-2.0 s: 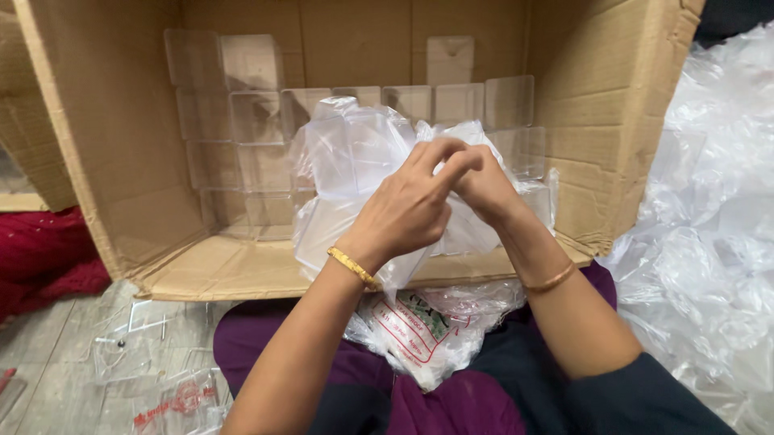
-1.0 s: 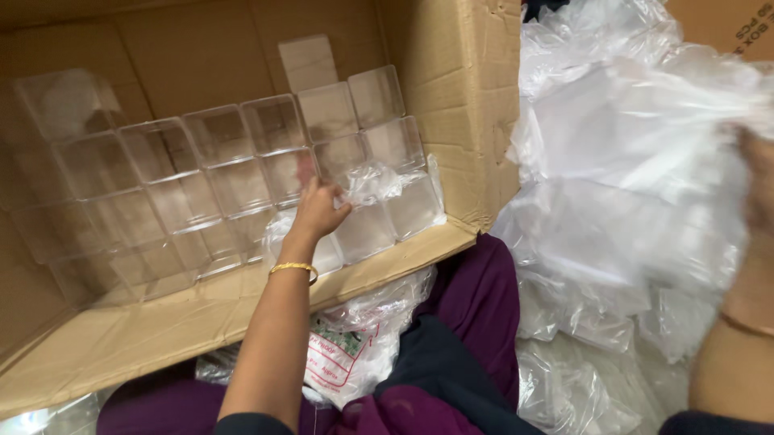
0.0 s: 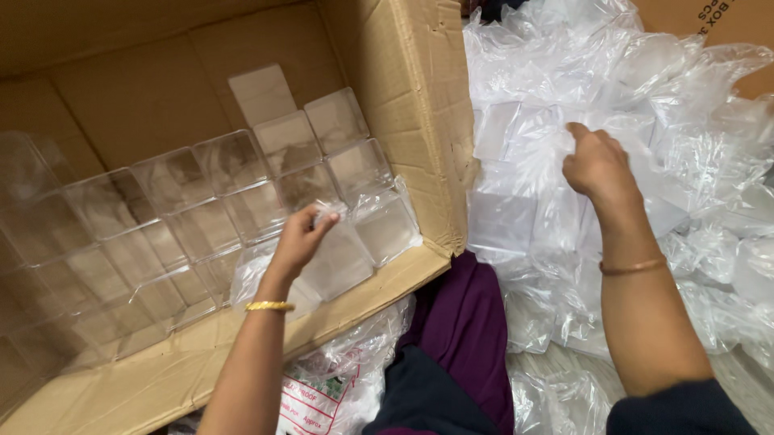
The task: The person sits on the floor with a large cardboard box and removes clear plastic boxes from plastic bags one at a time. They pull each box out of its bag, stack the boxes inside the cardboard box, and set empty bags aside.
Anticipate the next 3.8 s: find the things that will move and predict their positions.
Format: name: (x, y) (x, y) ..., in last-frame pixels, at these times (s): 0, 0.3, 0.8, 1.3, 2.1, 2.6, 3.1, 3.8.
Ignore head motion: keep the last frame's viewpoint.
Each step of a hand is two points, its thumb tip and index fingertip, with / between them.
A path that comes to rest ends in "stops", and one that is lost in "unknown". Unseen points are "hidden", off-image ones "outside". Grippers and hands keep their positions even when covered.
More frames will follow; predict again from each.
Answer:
large bunch of bagged clear boxes: (562, 193) (564, 173) (564, 173) (564, 173) (564, 173) (564, 173) (564, 173) hidden
small bunch of bagged clear boxes: (333, 251) (325, 255) (312, 253) (294, 235) (635, 245) (570, 271) (548, 253) (530, 205)
heap of bagged clear boxes: (629, 169) (629, 169) (629, 169) (629, 169) (629, 169) (627, 173) (612, 174) (601, 153)
left hand: (337, 217)/(333, 222) (317, 206)/(311, 217) (320, 175)/(311, 184) (397, 121)/(384, 131) (599, 228)/(641, 197) (554, 317)/(570, 247) (509, 296)/(536, 236) (505, 239)/(523, 195)
right hand: (569, 156)/(567, 121) (449, 173)/(425, 151) (404, 208)/(398, 183) (364, 235)/(408, 138) (684, 200)/(678, 192) (586, 255)/(635, 222) (521, 285)/(573, 262) (509, 236)/(554, 194)

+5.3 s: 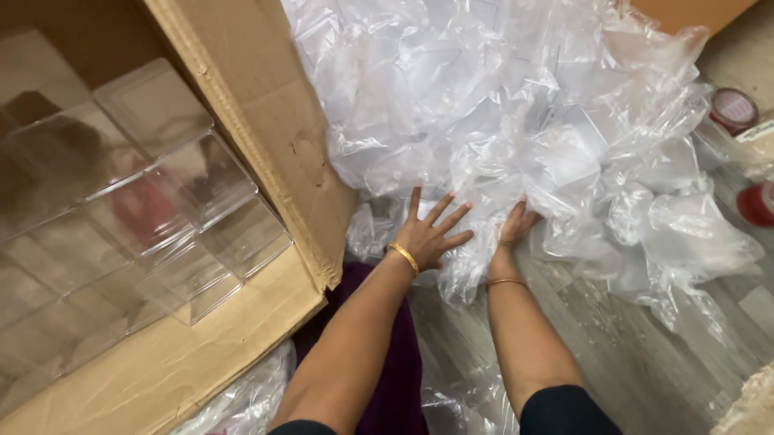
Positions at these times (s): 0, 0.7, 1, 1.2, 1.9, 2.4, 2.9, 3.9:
small bunch of bagged clear boxes: (472, 193) (460, 177) (420, 179) hidden hidden hidden hidden hidden
heap of bagged clear boxes: (508, 115) (509, 93) (451, 120) stops
printed milk bags packet: (248, 405) (248, 405) (248, 405) (248, 405) (254, 434) (251, 265) (243, 279) (266, 265)
left hand: (437, 270)/(473, 233) (429, 213)/(450, 192) (347, 251)/(364, 225) (140, 312)/(128, 282) (77, 345)/(148, 319) (132, 361)/(149, 323) (123, 368)/(134, 321) (136, 369)/(147, 315)
right hand: (530, 186)/(548, 181) (490, 168)/(529, 173) (431, 175)/(476, 146) (304, 251)/(294, 228) outside (101, 247)/(72, 199) (190, 200)/(190, 178) (155, 112)/(147, 103)

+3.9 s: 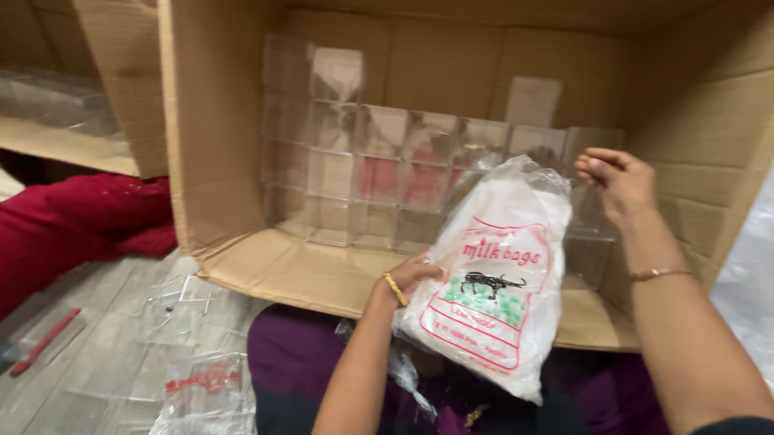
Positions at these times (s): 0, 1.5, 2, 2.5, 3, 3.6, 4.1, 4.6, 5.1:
printed milk bags packet: (490, 278) (487, 245) (477, 257) (465, 278) (465, 296) (469, 306) (471, 314) stops
left hand: (442, 277)/(458, 253) (441, 245)/(448, 233) (439, 255)/(445, 238) (415, 242)/(437, 240) (422, 249)/(441, 247) (430, 253)/(446, 251) (434, 252)/(449, 248) (433, 250)/(451, 249) (439, 263)/(444, 224)
right hand: (587, 156)/(584, 149) (523, 260)/(517, 244) (531, 256)/(516, 240) (516, 276)/(500, 263) (539, 184)/(552, 144) (517, 225)/(505, 231) (503, 265)/(478, 255) (497, 279)/(477, 271) (521, 222)/(503, 217)

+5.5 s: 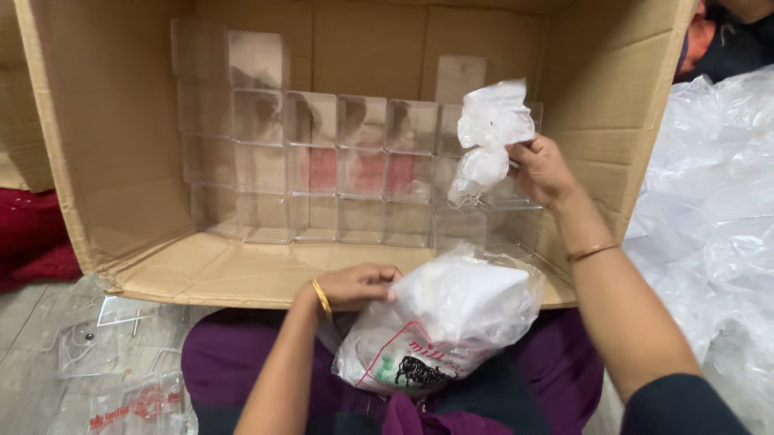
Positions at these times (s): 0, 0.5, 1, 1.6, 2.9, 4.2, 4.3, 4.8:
printed milk bags packet: (435, 326) (434, 310) (420, 323) stops
crumpled wad of thin plastic bags: (492, 135) (482, 146) (484, 139) (439, 192) (446, 189) (456, 184) (458, 184) (462, 176)
left hand: (392, 292)/(404, 283) (440, 251)/(453, 232) (402, 257)/(399, 255) (376, 195)/(380, 195) (399, 208)/(398, 195) (389, 215)/(367, 170) (414, 221)/(405, 181) (398, 219)/(398, 211)
right hand: (504, 142)/(497, 134) (494, 157)/(491, 152) (496, 156)/(493, 151) (455, 194)/(454, 187) (442, 205)/(494, 173) (470, 198)/(473, 210) (464, 198)/(468, 215) (465, 198)/(458, 194)

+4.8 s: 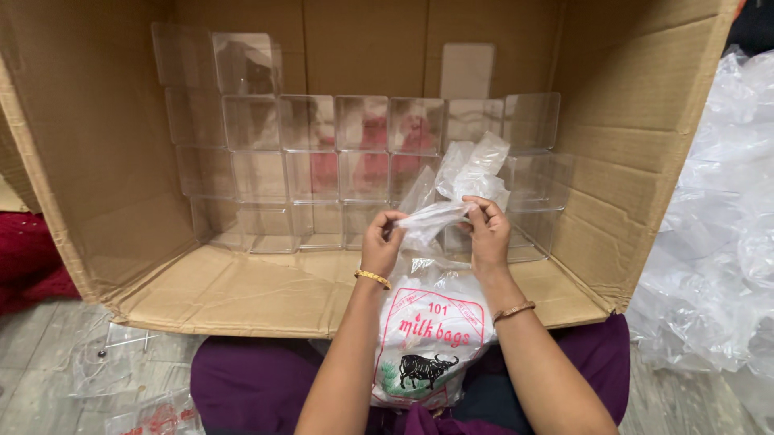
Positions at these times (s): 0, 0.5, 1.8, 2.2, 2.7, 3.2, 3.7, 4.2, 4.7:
crumpled wad of thin plastic bags: (469, 179) (467, 180) (471, 176) (472, 174) (486, 170) stops
thin clear plastic bag: (429, 220) (428, 223) (432, 223) (432, 227) (468, 215) (495, 227) (530, 256) (523, 231) (520, 239)
left hand: (403, 226)/(403, 217) (413, 238)/(401, 204) (403, 244)/(408, 216) (403, 229)/(404, 198) (475, 190)/(471, 184) (498, 198)/(505, 194) (484, 205)/(474, 221) (488, 171)/(478, 176) (487, 175)/(492, 181)
right hand: (473, 202)/(466, 197) (457, 214)/(453, 208) (466, 207)/(461, 202) (471, 203)/(462, 195) (517, 186)/(503, 180) (539, 198)/(525, 193) (624, 259)/(601, 272) (567, 159)/(563, 153) (578, 194)/(571, 178)

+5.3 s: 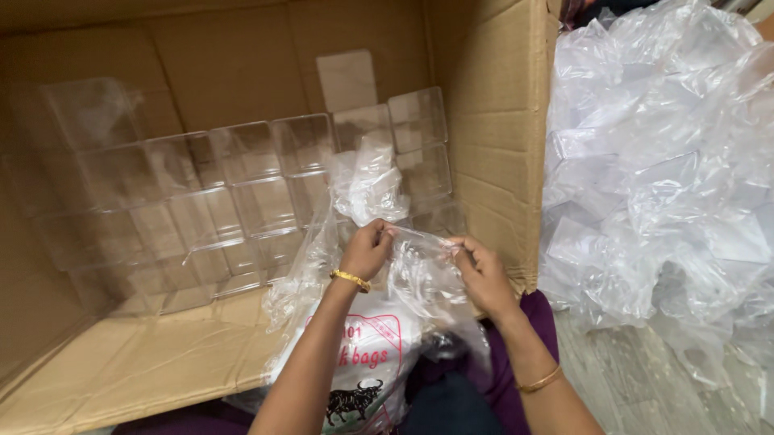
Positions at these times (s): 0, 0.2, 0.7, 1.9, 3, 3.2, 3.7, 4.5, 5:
thin clear plastic bag: (429, 278) (432, 291) (422, 321) (577, 215) (657, 117) (660, 108) hidden hidden hidden
clear square plastic box: (417, 251) (417, 251) (411, 264) (538, 196) (657, 114) (660, 108) hidden hidden hidden
thin clear plastic bag: (305, 268) (305, 268) (305, 268) (305, 268) (347, 219) (324, 230) (351, 214) (368, 197) (370, 202)
left hand: (393, 232)/(393, 236) (394, 247)/(395, 242) (385, 287)/(376, 289) (501, 158)/(504, 158) (343, 167)/(341, 163) (320, 190)/(305, 185) (338, 166)/(343, 168) (358, 148)/(351, 146) (350, 150)/(333, 150)
right hand: (455, 252)/(444, 247) (455, 257)/(447, 246) (455, 285)/(453, 246) (603, 199)/(594, 188) (705, 127)/(683, 136) (711, 103)/(691, 101) (520, 102)/(521, 73) (384, 182)/(385, 160) (386, 146)/(378, 146)

